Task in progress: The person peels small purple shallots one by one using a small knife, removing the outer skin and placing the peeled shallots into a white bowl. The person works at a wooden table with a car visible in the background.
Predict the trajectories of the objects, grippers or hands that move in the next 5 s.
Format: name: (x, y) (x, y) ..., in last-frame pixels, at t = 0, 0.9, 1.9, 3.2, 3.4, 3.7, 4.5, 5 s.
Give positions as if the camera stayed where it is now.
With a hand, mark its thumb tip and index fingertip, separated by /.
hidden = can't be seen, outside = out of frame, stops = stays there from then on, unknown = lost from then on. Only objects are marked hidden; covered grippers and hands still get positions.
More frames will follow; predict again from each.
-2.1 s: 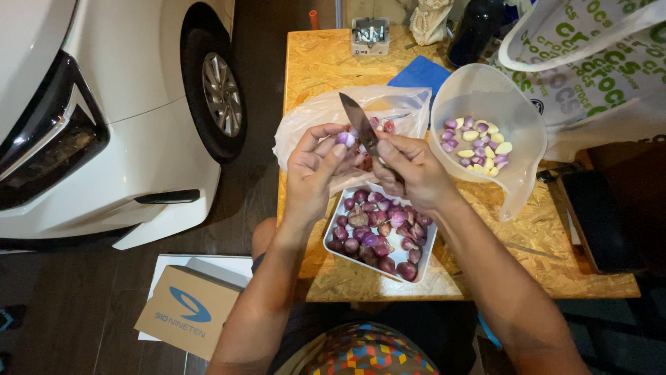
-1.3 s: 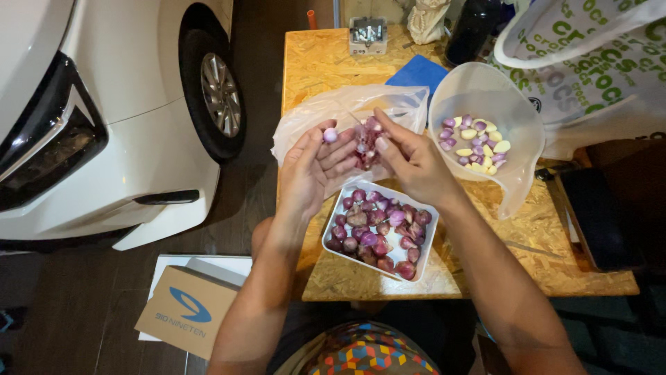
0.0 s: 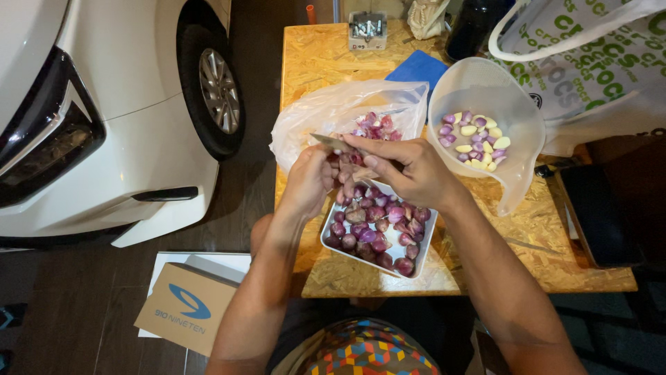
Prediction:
small knife with dark handle: (351, 149) (387, 136) (384, 128) (357, 143) (357, 143) (359, 145) (365, 136) (367, 139)
left hand: (329, 140)/(346, 159) outside (413, 239)/(412, 222) (346, 147)/(351, 137) (344, 147)/(350, 133) (346, 146)/(352, 134) (346, 147)/(355, 133) (337, 137)/(357, 129)
right hand: (366, 162)/(350, 139) (384, 146)/(394, 149) (374, 143)/(390, 138) (369, 156)/(357, 128) (368, 159)/(355, 125) (371, 159)/(359, 127) (377, 141)/(359, 130) (378, 143)/(360, 130)

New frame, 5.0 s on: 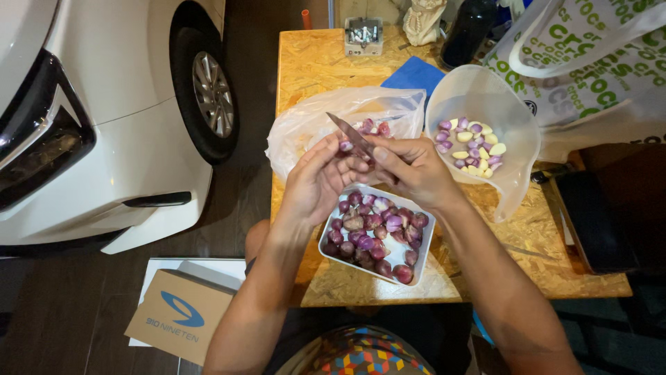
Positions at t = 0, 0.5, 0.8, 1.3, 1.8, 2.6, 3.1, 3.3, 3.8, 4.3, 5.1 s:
small knife with dark handle: (363, 145) (371, 128) (372, 129) (347, 147) (346, 148) (358, 144) (367, 134) (366, 130) (365, 136) (346, 150) (349, 140)
small purple shallot: (346, 146) (331, 141) (328, 139) (330, 143) (332, 145) (339, 143) stops
left hand: (334, 143)/(353, 135) (330, 146)/(339, 131) (325, 140)/(335, 128) (328, 141)/(338, 126) (330, 143)/(343, 134) (333, 144)/(344, 135) (329, 148)/(341, 132) (333, 151)/(338, 133) stops
right hand: (375, 149)/(356, 136) (379, 134)/(372, 157) (369, 145)/(371, 136) (362, 159)/(347, 122) (357, 161)/(341, 132) (372, 149)/(351, 134) (380, 142)/(359, 132) (374, 142)/(356, 122) (371, 149)/(358, 116) (358, 165)/(345, 130) (363, 154)/(351, 135)

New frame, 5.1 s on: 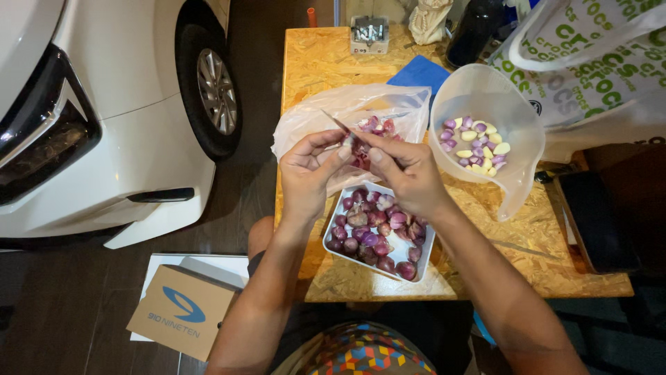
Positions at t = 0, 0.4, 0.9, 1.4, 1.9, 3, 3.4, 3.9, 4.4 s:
small knife with dark handle: (356, 139) (365, 139) (379, 137) (379, 127) (376, 120) (345, 143) (362, 139) (361, 145) (356, 139)
small purple shallot: (349, 142) (349, 141) (336, 133) (333, 131) (339, 135) (337, 143) (342, 141) stops
left hand: (344, 151)/(340, 133) (347, 156)/(344, 134) (329, 141)/(337, 122) (326, 140)/(334, 122) (329, 142)/(339, 127) stops
right hand: (370, 153)/(358, 134) (383, 147)/(363, 131) (392, 139)/(374, 142) (374, 145)/(368, 124) (377, 133)/(384, 129) (364, 158)/(349, 128) (379, 147)/(357, 131) (364, 158)/(347, 126) (368, 150)/(352, 134)

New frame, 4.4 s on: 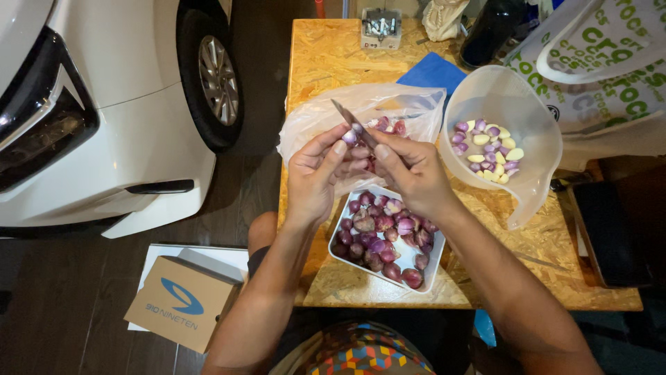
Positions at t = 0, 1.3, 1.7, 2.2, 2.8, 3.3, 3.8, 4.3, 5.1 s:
small knife with dark handle: (367, 138) (383, 140) (364, 148) (370, 140) (375, 137) (374, 139) (393, 113) (395, 126) (404, 118)
left hand: (341, 145)/(348, 127) (341, 147)/(348, 136) (348, 150)/(349, 139) (348, 148)/(350, 134) (346, 151)/(345, 131) (350, 154)/(352, 135) (354, 155)/(354, 134) (368, 219)/(381, 203) (350, 149)/(359, 134)
right hand: (380, 149)/(363, 133) (397, 141)/(375, 145) (374, 162)/(358, 130) (385, 148)/(369, 127) (390, 147)/(371, 129) (387, 149)/(367, 133) (399, 126)/(387, 109) (400, 140)/(404, 111) (408, 133)/(410, 97)

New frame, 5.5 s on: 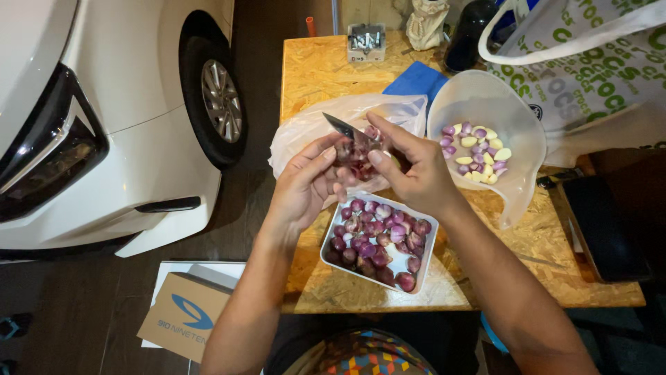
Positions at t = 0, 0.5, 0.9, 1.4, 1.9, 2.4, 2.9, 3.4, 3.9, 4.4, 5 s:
small knife with dark handle: (364, 140) (366, 150) (375, 136) (349, 158) (350, 161) (352, 162) (350, 160) (354, 143) (361, 141) (365, 138) (359, 140)
left hand: (328, 151)/(345, 136) (340, 152)/(362, 158) (354, 164)/(355, 133) (328, 156)/(342, 132) (335, 161)/(347, 142) (337, 163)/(350, 147) (339, 164)/(350, 149) (339, 155)/(351, 143) (335, 155)/(353, 151) (330, 156)/(340, 138) (339, 160)/(337, 134)
right hand: (373, 156)/(371, 117) (365, 168)/(359, 145) (365, 156)/(356, 141) (362, 172)/(352, 126) (366, 174)/(351, 137) (367, 172)/(350, 138) (358, 173)/(345, 138) (367, 158)/(352, 140) (374, 153)/(360, 136) (383, 149)/(365, 142) (365, 157)/(361, 120)

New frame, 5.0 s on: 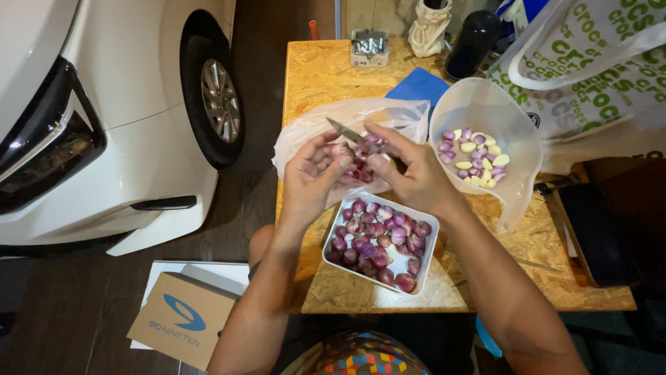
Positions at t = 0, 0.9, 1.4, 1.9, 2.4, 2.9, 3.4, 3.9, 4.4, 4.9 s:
small knife with dark handle: (364, 142) (354, 149) (369, 141) (365, 150) (373, 144) (374, 139) (386, 127) (370, 141) (354, 152) (356, 154)
left hand: (344, 161)/(342, 135) (350, 159)/(350, 137) (344, 155)/(345, 126) (347, 156)/(350, 134) (341, 156)/(349, 133) (336, 156)/(346, 140) (334, 150)/(341, 131) stops
right hand: (370, 159)/(367, 123) (365, 162)/(355, 138) (387, 146)/(369, 155) (380, 149)/(360, 148) (387, 145)/(370, 148) (384, 142)/(367, 130) (395, 135)/(381, 121) (379, 154)/(373, 127) (366, 164)/(356, 126) (367, 165)/(356, 129)

